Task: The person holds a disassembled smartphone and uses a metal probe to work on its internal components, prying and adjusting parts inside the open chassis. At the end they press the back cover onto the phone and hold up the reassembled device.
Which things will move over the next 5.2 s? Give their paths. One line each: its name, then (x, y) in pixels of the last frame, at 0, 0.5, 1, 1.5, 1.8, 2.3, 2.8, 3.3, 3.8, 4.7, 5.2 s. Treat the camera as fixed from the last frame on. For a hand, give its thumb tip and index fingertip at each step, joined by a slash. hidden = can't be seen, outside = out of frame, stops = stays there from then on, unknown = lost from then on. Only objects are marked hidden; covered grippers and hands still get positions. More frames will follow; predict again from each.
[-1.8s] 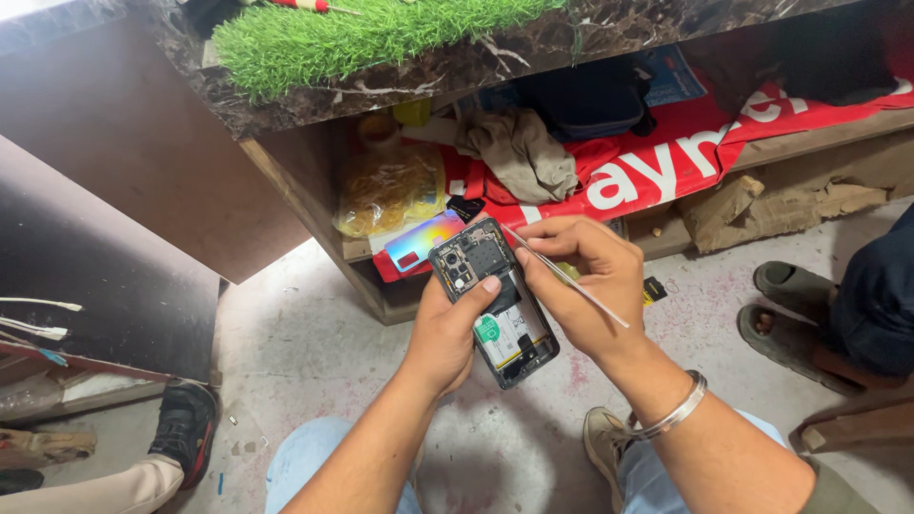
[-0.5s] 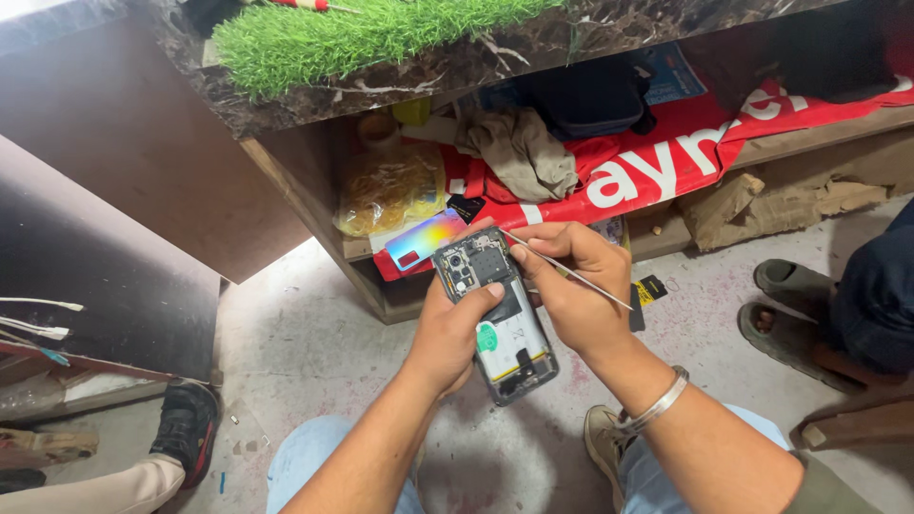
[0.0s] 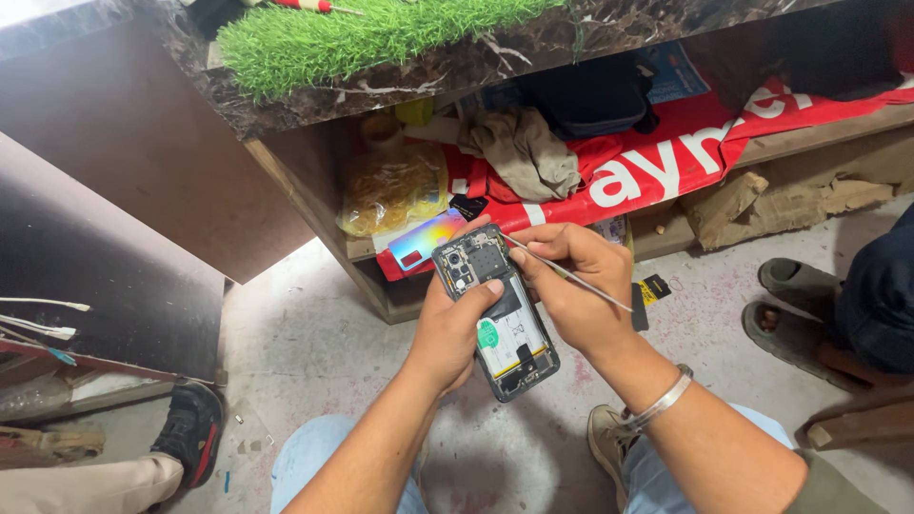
open smartphone with exposed internals: (496, 313) (498, 311) (501, 317) (500, 321) (504, 322) (502, 320) (507, 324) (505, 322) (504, 322) (509, 328) (502, 324)
thin metal probe: (568, 274) (572, 266) (575, 264) (584, 258) (596, 241) (594, 270) (578, 284) (583, 279) (581, 278) (565, 280) (572, 282)
left hand: (497, 289)/(484, 218) (496, 289)/(482, 220) (505, 295)/(501, 229) (506, 294)/(506, 227) (505, 293)/(511, 222) (506, 294)/(500, 219) (515, 299)/(508, 226) (510, 298)/(501, 224) (509, 301)/(501, 228) (513, 303)/(509, 232) (504, 298)/(498, 226)
right hand: (519, 253)/(522, 251) (521, 251)/(540, 254) (526, 244)/(543, 250) (532, 246)/(548, 250) (553, 235)/(565, 232) (529, 242)/(546, 239) (522, 251)/(542, 249) (526, 248)/(546, 252) (525, 247)/(545, 253) (520, 254)/(542, 251) (523, 249)/(546, 257)

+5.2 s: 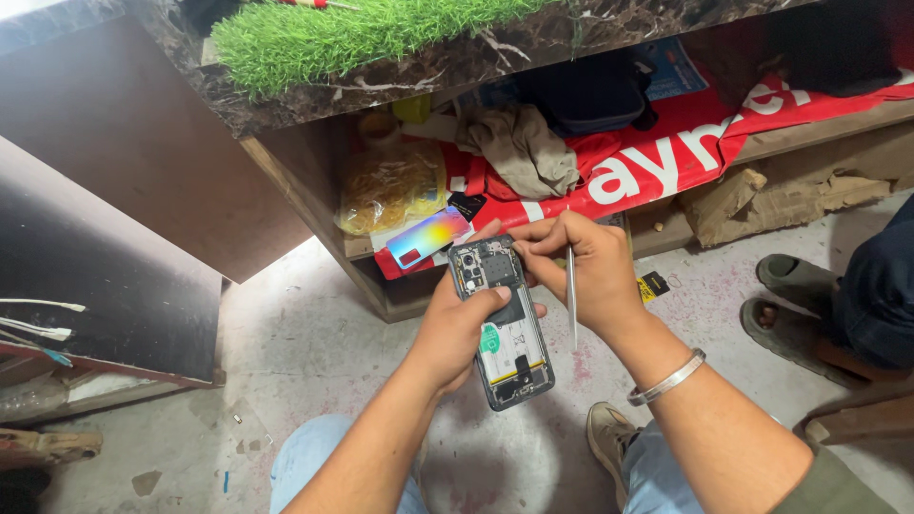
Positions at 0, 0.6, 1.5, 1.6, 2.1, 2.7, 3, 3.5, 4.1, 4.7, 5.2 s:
thin metal probe: (571, 280) (572, 263) (535, 279) (543, 281) (638, 246) (581, 267) (583, 265) (573, 268) (584, 266) (570, 275) (633, 236)
left hand: (503, 296)/(497, 224) (505, 297)/(506, 230) (510, 302)/(503, 234) (512, 298)/(500, 227) (499, 288)/(491, 214) (485, 275)/(490, 215) (494, 283)/(507, 227) (499, 284)/(512, 232) (498, 287)/(517, 245) (508, 296)/(522, 259) (497, 288)/(506, 226)
right hand: (522, 247)/(545, 255) (538, 228)/(564, 231) (528, 251)/(535, 248) (528, 251)/(543, 251) (606, 190)/(588, 214) (528, 249)/(529, 236) (526, 251)/(532, 243) (520, 257)/(524, 253) (523, 248)/(534, 250) (511, 262)/(519, 261) (567, 205)/(582, 208)

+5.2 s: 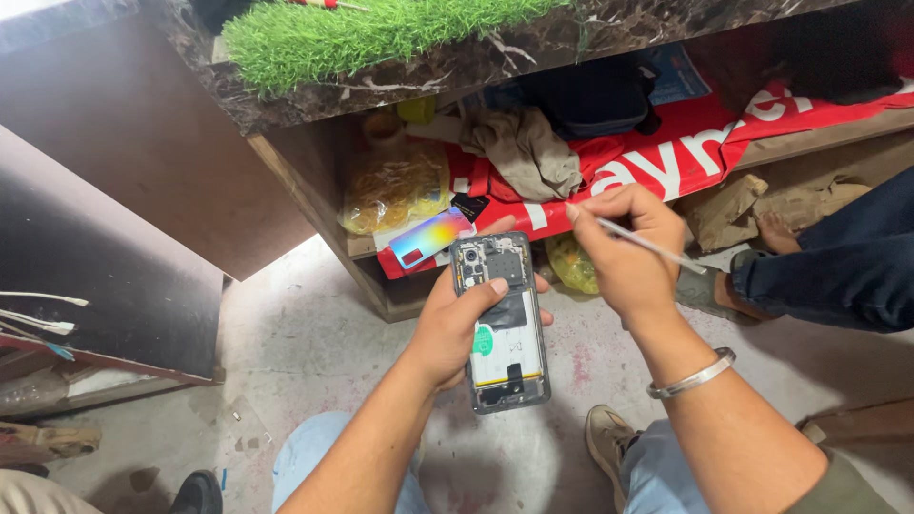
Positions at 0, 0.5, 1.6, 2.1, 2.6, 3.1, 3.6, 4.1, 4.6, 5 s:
thin metal probe: (636, 238) (619, 252) (603, 256) (590, 271) (601, 276) (613, 254) (557, 288) (559, 297) (636, 262) (625, 253)
left hand: (499, 289)/(509, 227) (513, 297)/(516, 227) (503, 287)/(504, 216) (511, 303)/(516, 230) (506, 301)/(506, 226) (506, 299)/(504, 223) (511, 306)/(501, 238) (505, 302)/(500, 240) (499, 290)/(492, 221) (451, 242)/(491, 210)
right hand: (570, 207)/(585, 210) (536, 244)/(569, 234) (537, 240)/(569, 232) (524, 248)/(568, 247) (536, 245)/(576, 255) (548, 233)/(589, 230) (522, 278)/(543, 268) (516, 274)/(543, 269) (586, 230)/(601, 228) (563, 228)/(606, 217)

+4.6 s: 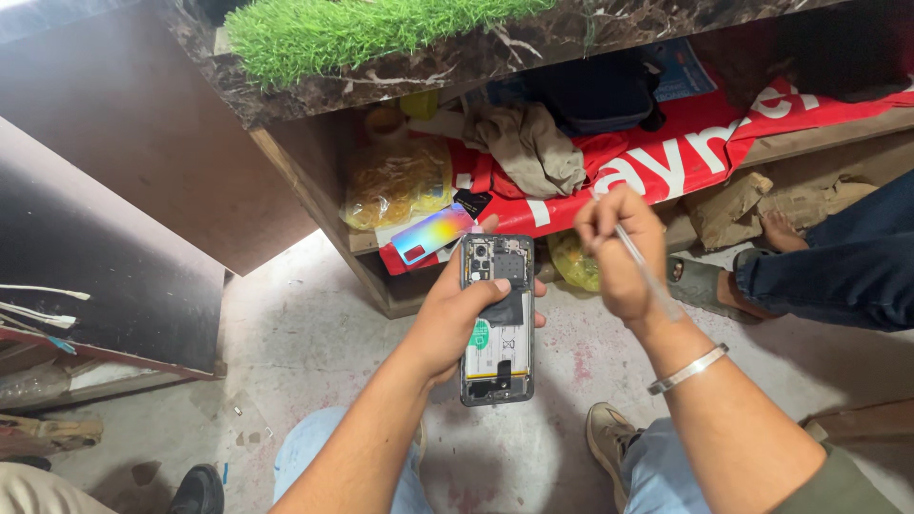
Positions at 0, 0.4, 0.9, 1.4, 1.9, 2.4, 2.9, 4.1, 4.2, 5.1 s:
open smartphone with exposed internals: (497, 320) (492, 313) (476, 288) (473, 284) (467, 278) (472, 285) (497, 307) (485, 304) (483, 300) (509, 327)
thin metal probe: (640, 260) (629, 250) (659, 277) (545, 331) (522, 351) (513, 358) (519, 328) (540, 353) (553, 374) (610, 245)
left hand: (502, 286)/(495, 217) (454, 238)/(495, 206) (411, 225)/(487, 210) (404, 226)/(483, 213) (396, 228)/(472, 210) (402, 236)/(483, 226) (432, 240)/(508, 242) (431, 240)/(511, 250) (423, 238)/(503, 239) (462, 244)/(546, 272)
right hand: (590, 227)/(605, 225) (567, 225)/(611, 215) (609, 213)/(577, 221) (494, 316)/(505, 306) (471, 337)/(499, 335) (467, 335)/(489, 333) (474, 305)/(503, 311) (481, 340)/(511, 336) (494, 391)/(526, 376) (542, 239)/(573, 231)

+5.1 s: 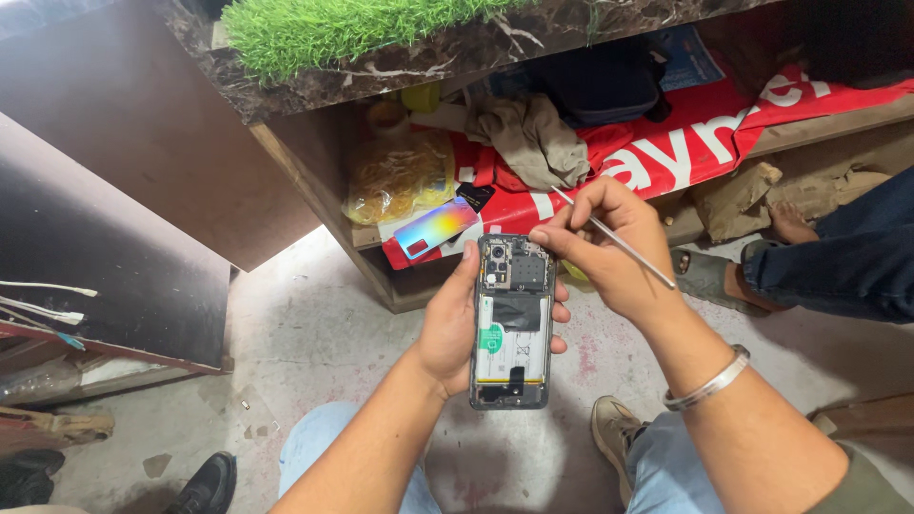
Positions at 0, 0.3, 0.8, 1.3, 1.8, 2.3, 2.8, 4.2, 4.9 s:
open smartphone with exposed internals: (513, 321) (519, 339) (483, 334) (503, 352) (485, 340) (477, 342) (491, 267) (482, 266) (478, 266)
thin metal probe: (614, 237) (598, 268) (573, 243) (559, 268) (583, 238) (533, 251) (590, 222) (595, 265) (614, 228)
left hand: (464, 238)/(549, 266) (482, 251)/(561, 287) (451, 251)/(517, 276) (482, 261)/(549, 299) (458, 258)/(519, 288) (458, 256)/(519, 290) (402, 218)/(503, 221) (470, 241)/(463, 219) (464, 242)/(457, 220)
right hand: (545, 232)/(576, 223) (515, 247)/(570, 245) (516, 237)/(543, 229) (496, 256)/(539, 253) (529, 223)/(557, 208) (488, 246)/(499, 243) (550, 196)/(559, 200) (529, 240)/(559, 245) (565, 217)/(587, 203)

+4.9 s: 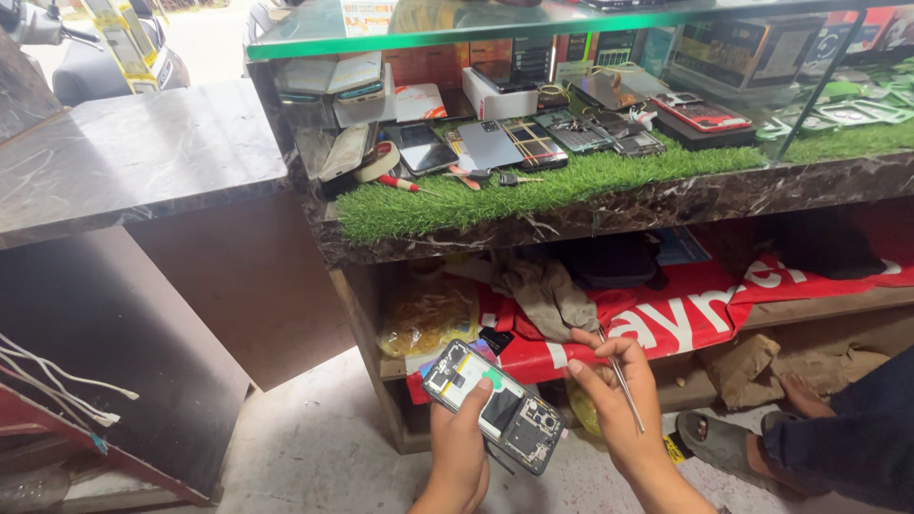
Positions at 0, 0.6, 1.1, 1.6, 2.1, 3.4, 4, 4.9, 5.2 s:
open smartphone with exposed internals: (494, 407) (493, 405) (478, 391) (469, 387) (447, 377) (466, 392) (510, 423) (537, 462) (537, 461)
thin metal probe: (623, 383) (621, 384) (605, 401) (617, 396) (594, 406) (600, 405) (587, 405) (605, 378) (621, 365)
left hand: (483, 382)/(478, 360) (481, 381)/(479, 361) (464, 371)/(459, 350) (453, 367)/(450, 345) (432, 364)/(426, 337) (451, 370)/(456, 352) (512, 401)/(511, 379) (535, 436)/(546, 391) (538, 434)/(546, 398)
right hand: (577, 367)/(596, 356) (579, 366)/(589, 353) (563, 377)/(553, 377) (593, 361)/(573, 348) (551, 385)/(555, 378) (551, 388)/(563, 387) (541, 387)/(552, 383) (566, 371)/(575, 373) (626, 336)/(576, 338)

